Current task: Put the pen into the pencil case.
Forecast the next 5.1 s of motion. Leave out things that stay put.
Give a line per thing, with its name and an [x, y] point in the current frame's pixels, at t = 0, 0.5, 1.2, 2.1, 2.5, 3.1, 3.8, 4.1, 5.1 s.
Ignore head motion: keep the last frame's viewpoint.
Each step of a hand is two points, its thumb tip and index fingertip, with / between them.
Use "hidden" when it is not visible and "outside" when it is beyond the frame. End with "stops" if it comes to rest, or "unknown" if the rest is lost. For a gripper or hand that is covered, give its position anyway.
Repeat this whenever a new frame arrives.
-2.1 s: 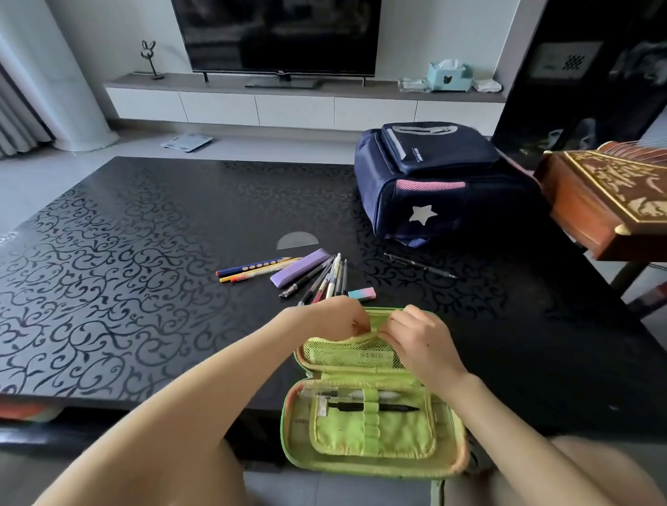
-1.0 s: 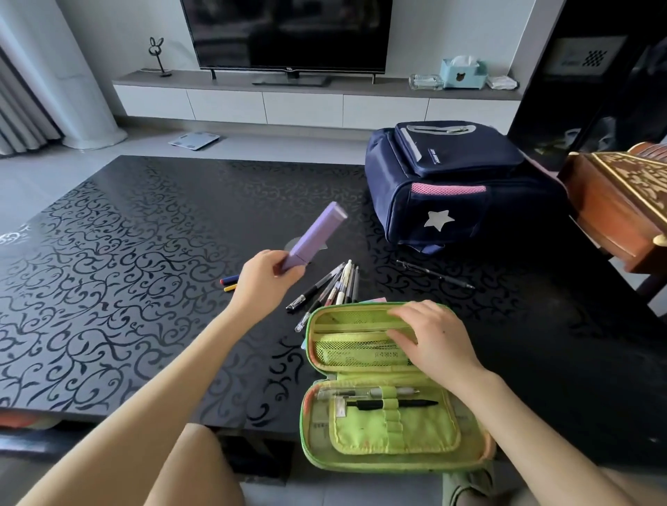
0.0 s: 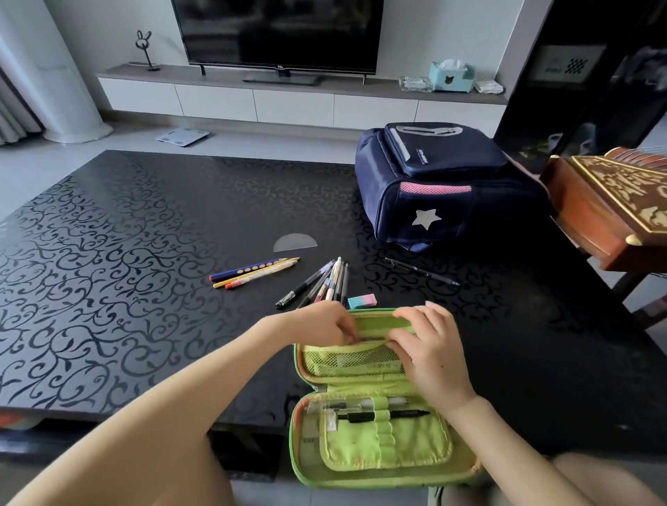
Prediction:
green pencil case: [381, 399] [385, 414] [380, 424] [449, 347] [444, 355] [455, 362] [455, 362] [447, 358] [448, 357]
red pen: [322, 290] [322, 290] [322, 290] [322, 290] [321, 302] [407, 328] [479, 364] [402, 366] [448, 389]
left hand: [351, 335]/[361, 340] [337, 348]/[342, 341] [333, 347]/[330, 347] [311, 286]/[317, 282] [308, 321]/[304, 311] [369, 334]/[375, 335] [444, 357]/[440, 353] [377, 355]/[381, 348] [424, 372]/[417, 355]
right hand: [394, 335]/[394, 339] [390, 350]/[388, 355] [403, 369]/[394, 371] [463, 308]/[452, 313] [451, 323]/[449, 308] [462, 333]/[454, 312] [474, 350]/[465, 346] [497, 356]/[493, 354] [504, 374]/[486, 361]

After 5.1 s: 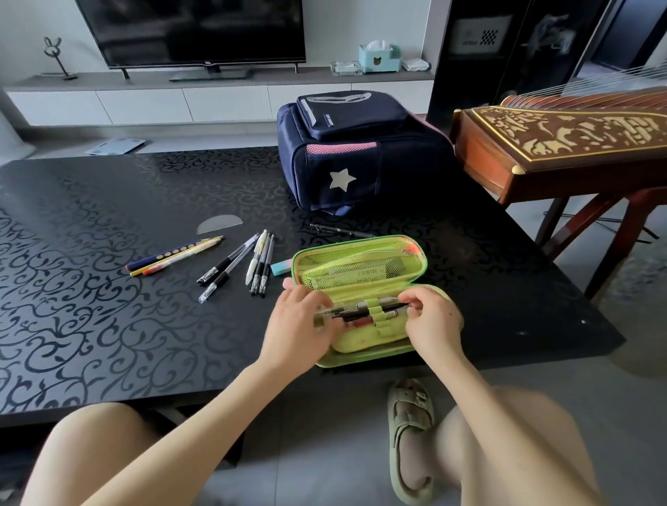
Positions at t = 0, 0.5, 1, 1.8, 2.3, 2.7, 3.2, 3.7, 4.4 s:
black gel pen: [260, 265] [260, 265] [267, 265] [305, 349] [355, 331] stops
black gel pen: [267, 265] [267, 265] [267, 265] [267, 265] [267, 265] [281, 259] [319, 331] [320, 347] [361, 340]
left hand: [338, 315]/[331, 301] [307, 316]/[308, 309] [253, 277]/[242, 278] [267, 365]/[279, 362] [331, 338]/[335, 330] [269, 279]/[259, 275] [292, 337]/[296, 337] [272, 381]/[286, 378] [260, 285]/[258, 281]
right hand: [416, 306]/[400, 297] [412, 303]/[395, 288] [366, 278]/[358, 275] [418, 299]/[409, 299] [405, 303]/[397, 302] [390, 293]/[381, 294] [418, 294]/[409, 293] [425, 298]/[416, 298] [367, 243]/[364, 251]

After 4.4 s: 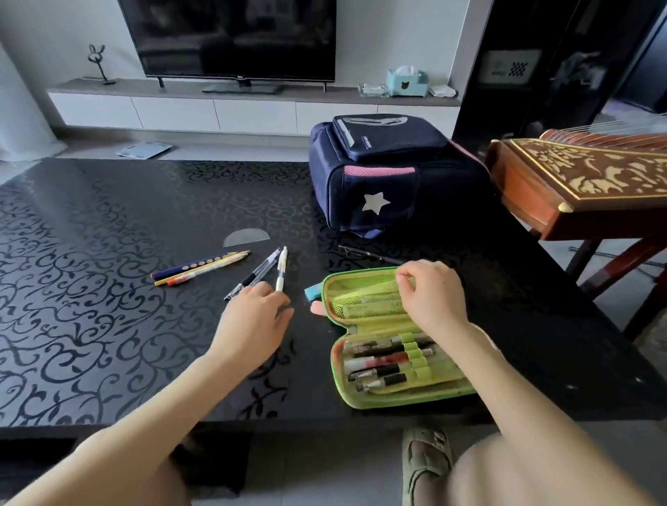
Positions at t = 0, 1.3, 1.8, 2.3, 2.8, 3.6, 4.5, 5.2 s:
green pencil case: [396, 336] [420, 330] [420, 330] [420, 330] [420, 330] [420, 330] [400, 333] [402, 333]
white pen: [281, 269] [282, 274] [274, 339] [264, 330] [264, 330] [264, 330] [264, 330] [267, 339]
slim black pen: [370, 255] [287, 269] [279, 330] [295, 308] [295, 308] [295, 308] [295, 308] [287, 304]
clear protractor: [246, 237] [246, 237] [246, 237] [246, 235] [254, 232] [422, 330] [407, 370] hidden
yellow pencil: [198, 269] [203, 266] [178, 265] [188, 286] stops
blue dotted pencil: [191, 266] [202, 263] [219, 284] [201, 301] stops
clear pen with orange-red tip: [206, 270] [208, 265] [231, 288] [224, 299] stops
left hand: [289, 308]/[286, 302] [188, 276]/[179, 284] [216, 298]/[202, 299] [230, 245]/[224, 238] [246, 236]/[240, 221] [384, 370]/[385, 343] [392, 347]/[397, 333] [256, 320]/[251, 322]
right hand: [404, 272]/[399, 280] [284, 268]/[286, 270] [265, 328]/[276, 320] [268, 246]/[280, 251] [253, 239]/[270, 225] [434, 322]/[436, 323] [456, 392]/[422, 382] [316, 317]/[308, 312]

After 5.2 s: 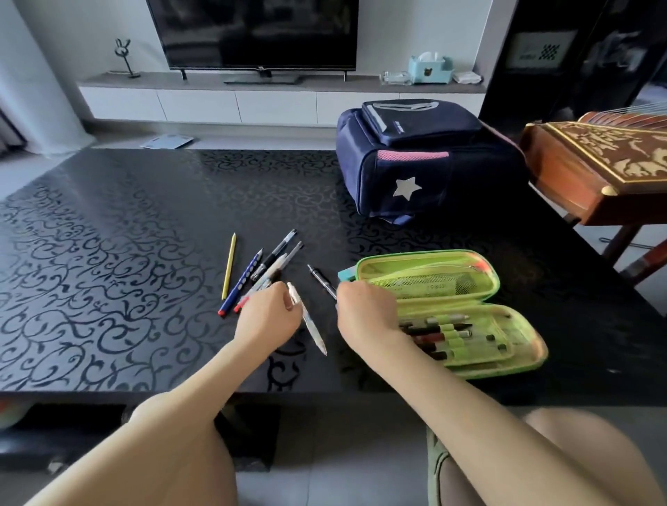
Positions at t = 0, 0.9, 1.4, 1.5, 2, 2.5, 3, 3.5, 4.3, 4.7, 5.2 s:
white pen: [306, 318] [358, 282] [461, 358] [462, 358] [432, 347] stops
slim black pen: [326, 285] [441, 367] [437, 356] stops
yellow pencil: [228, 266] [228, 266] [228, 266] [228, 266] [233, 249] [229, 250] [244, 251] [225, 259] [436, 323] [413, 335] [431, 337]
blue dotted pencil: [241, 283] [241, 283] [241, 283] [241, 283] [254, 258] [249, 271] [244, 262] [210, 264] [434, 316] [416, 327] [422, 327]
clear pen with orange-red tip: [261, 283] [261, 283] [261, 283] [261, 283] [261, 283] [253, 281] [254, 293] [253, 299] [421, 343] [431, 343] [431, 343]
black gel pen: [279, 268] [279, 268] [279, 268] [279, 268] [279, 268] [284, 266] [277, 307] [257, 294] [438, 331] [418, 302] [413, 326]
left hand: [294, 301]/[288, 303] [333, 295]/[328, 295] [431, 360]/[432, 340] [433, 355]/[433, 339] [265, 279]/[260, 269] [242, 294]/[239, 278] [234, 279]/[225, 274] [211, 286]/[202, 299] [416, 328]/[410, 329] [391, 332]/[401, 316] [390, 333]/[391, 330]
right hand: [353, 298]/[344, 293] [458, 364]/[449, 354] [522, 323]/[494, 324] [509, 324]/[483, 326] [420, 316]/[409, 312] [283, 281]/[261, 258] [286, 298]/[284, 289] [279, 287]/[276, 293] [462, 341]/[451, 334] [414, 304]/[404, 293] [438, 313]/[414, 326]

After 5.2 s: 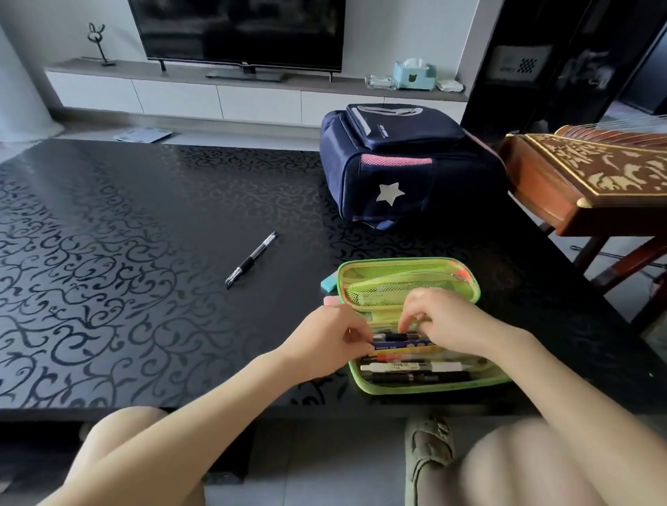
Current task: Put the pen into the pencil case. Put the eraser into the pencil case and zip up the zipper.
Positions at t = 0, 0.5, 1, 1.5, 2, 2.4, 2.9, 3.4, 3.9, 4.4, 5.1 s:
green pencil case: [419, 326] [419, 326] [419, 326] [419, 326] [425, 323] [407, 324] [334, 329] stops
black gel pen: [251, 260] [252, 254] [417, 309] [321, 335] stops
pair of pink and blue erasers: [331, 292] [331, 292] [331, 292] [331, 292] [333, 284] [298, 253] [368, 309] [430, 330] [432, 335] [406, 353] [399, 350]
left hand: [371, 343]/[372, 340] [242, 266]/[232, 267] [382, 315]/[385, 312] [319, 278]/[317, 273] [341, 293]/[337, 298] [310, 255]/[298, 252] [384, 309]/[373, 307] [439, 330]/[425, 319] [413, 327]/[410, 319] [401, 339]/[393, 345] [254, 273]/[243, 264]
right hand: [419, 322]/[395, 335] [355, 296]/[348, 285] [469, 288]/[458, 280] [489, 301]/[499, 290] [476, 292]/[487, 302] [469, 299]/[463, 308] [429, 285]/[421, 284] [429, 316]/[421, 320] [433, 324]/[426, 332] [405, 337]/[405, 334] [406, 287]/[401, 287]

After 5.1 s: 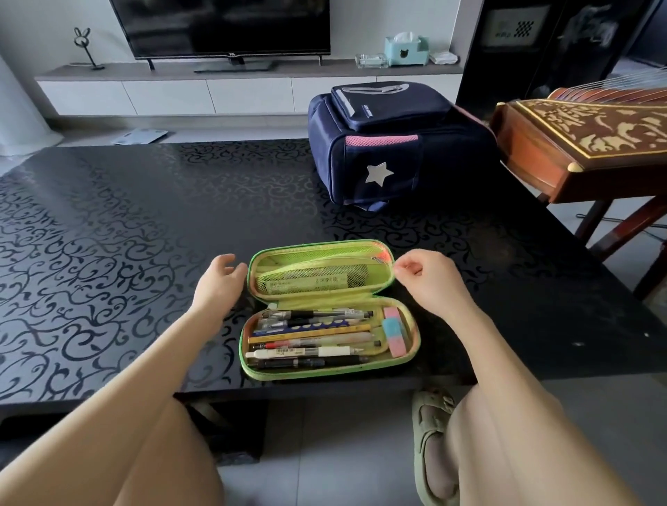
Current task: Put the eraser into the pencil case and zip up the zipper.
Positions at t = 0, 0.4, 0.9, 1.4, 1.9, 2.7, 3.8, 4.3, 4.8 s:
green pencil case: [326, 309] [325, 299] [327, 313] [326, 312] [324, 314] [320, 314] [312, 332] [313, 334] [313, 328]
left hand: [247, 262]/[237, 254] [260, 236]/[270, 239] [272, 357]/[275, 311] [277, 361]/[276, 327] [275, 357]/[273, 335] [281, 279]/[290, 294] [307, 370]/[309, 391] [310, 312]/[320, 293] [303, 320]/[307, 303]
right hand: [395, 265]/[392, 266] [383, 245]/[380, 250] [406, 326]/[388, 297] [396, 363]/[396, 323] [305, 357]/[314, 284] [302, 355]/[306, 297] [321, 380]/[303, 317] [287, 382]/[304, 407] [422, 337]/[431, 353]

